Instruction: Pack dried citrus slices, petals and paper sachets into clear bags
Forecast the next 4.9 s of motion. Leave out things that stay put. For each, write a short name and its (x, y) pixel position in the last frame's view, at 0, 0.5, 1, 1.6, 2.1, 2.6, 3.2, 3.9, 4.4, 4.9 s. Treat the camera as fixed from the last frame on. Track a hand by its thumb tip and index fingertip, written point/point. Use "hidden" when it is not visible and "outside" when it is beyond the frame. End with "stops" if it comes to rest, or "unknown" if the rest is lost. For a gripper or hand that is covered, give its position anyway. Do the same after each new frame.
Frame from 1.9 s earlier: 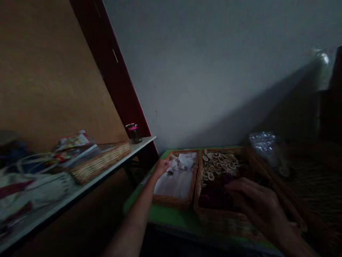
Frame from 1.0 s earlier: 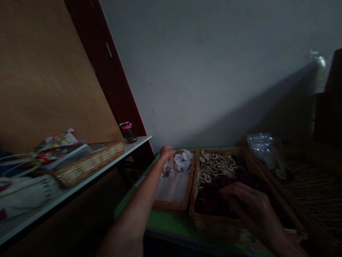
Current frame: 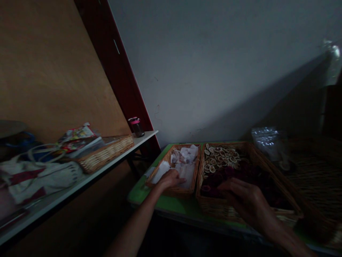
clear zip bag: (180, 176) (178, 175) (200, 184) (200, 208) (211, 248) outside outside outside outside outside
left hand: (184, 179)/(176, 183) (179, 173)/(174, 179) (193, 192)/(196, 197) (206, 224)/(201, 212) (201, 241)/(208, 230) outside outside outside outside outside/(218, 229)
right hand: (224, 193)/(217, 195) (225, 190)/(219, 193) (212, 205)/(201, 191) (209, 215)/(210, 227) (206, 249)/(217, 253) outside outside outside outside outside

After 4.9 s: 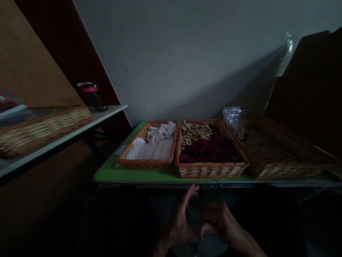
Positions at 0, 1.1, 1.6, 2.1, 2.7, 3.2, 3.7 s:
clear zip bag: (196, 217) (197, 203) (195, 203) (196, 203) (196, 205) (195, 206) (191, 202)
dark purple dried petal: hidden hidden hidden hidden hidden (213, 151) (209, 172)
left hand: (204, 248)/(192, 187) (198, 195)/(201, 189) (190, 185)/(199, 190) (191, 190)/(197, 189) (191, 186)/(200, 192) (195, 196)/(199, 188) (195, 219)/(184, 178)
right hand: (200, 239)/(203, 231) (215, 152)/(211, 143) (220, 140)/(218, 141) (222, 138)/(219, 139) (215, 155)/(211, 154) (214, 155)/(210, 152) (208, 173)/(206, 173)

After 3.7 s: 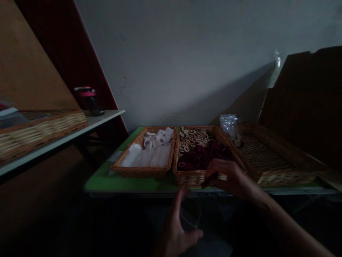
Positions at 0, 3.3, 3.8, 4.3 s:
clear zip bag: (190, 213) hidden hidden (185, 204)
dried citrus slice: hidden (206, 136) (206, 134) (201, 162)
right hand: (207, 181)/(206, 181) (201, 141)/(204, 141) (203, 135)/(203, 133) (204, 160)/(202, 163)

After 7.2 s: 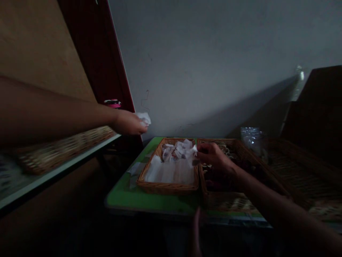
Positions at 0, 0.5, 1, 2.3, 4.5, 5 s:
clear zip bag: hidden (224, 247) (237, 254) (249, 249) hidden (271, 146)
white paper sachet: (192, 153) (222, 238) hidden (243, 248) hidden hidden
left hand: (214, 236)/(197, 209) (219, 242)/(210, 216) (234, 246)/(226, 220) (237, 236)/(230, 235) unknown
right hand: (195, 154)/(195, 157) (228, 233)/(228, 233) (231, 238)/(231, 243) (275, 235)/(249, 234) unknown

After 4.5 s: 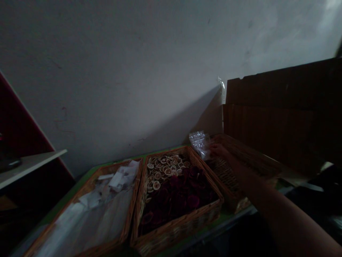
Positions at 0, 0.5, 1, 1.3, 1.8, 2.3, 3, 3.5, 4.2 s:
clear zip bag: hidden hidden hidden (106, 227) (106, 227) (106, 227) (106, 227) (103, 241) outside

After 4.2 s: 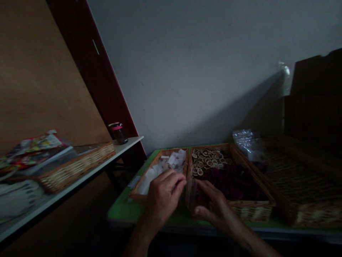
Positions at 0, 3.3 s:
clear zip bag: (190, 193) outside
left hand: (182, 178)/(184, 183) outside
right hand: (195, 210)/(192, 186) outside

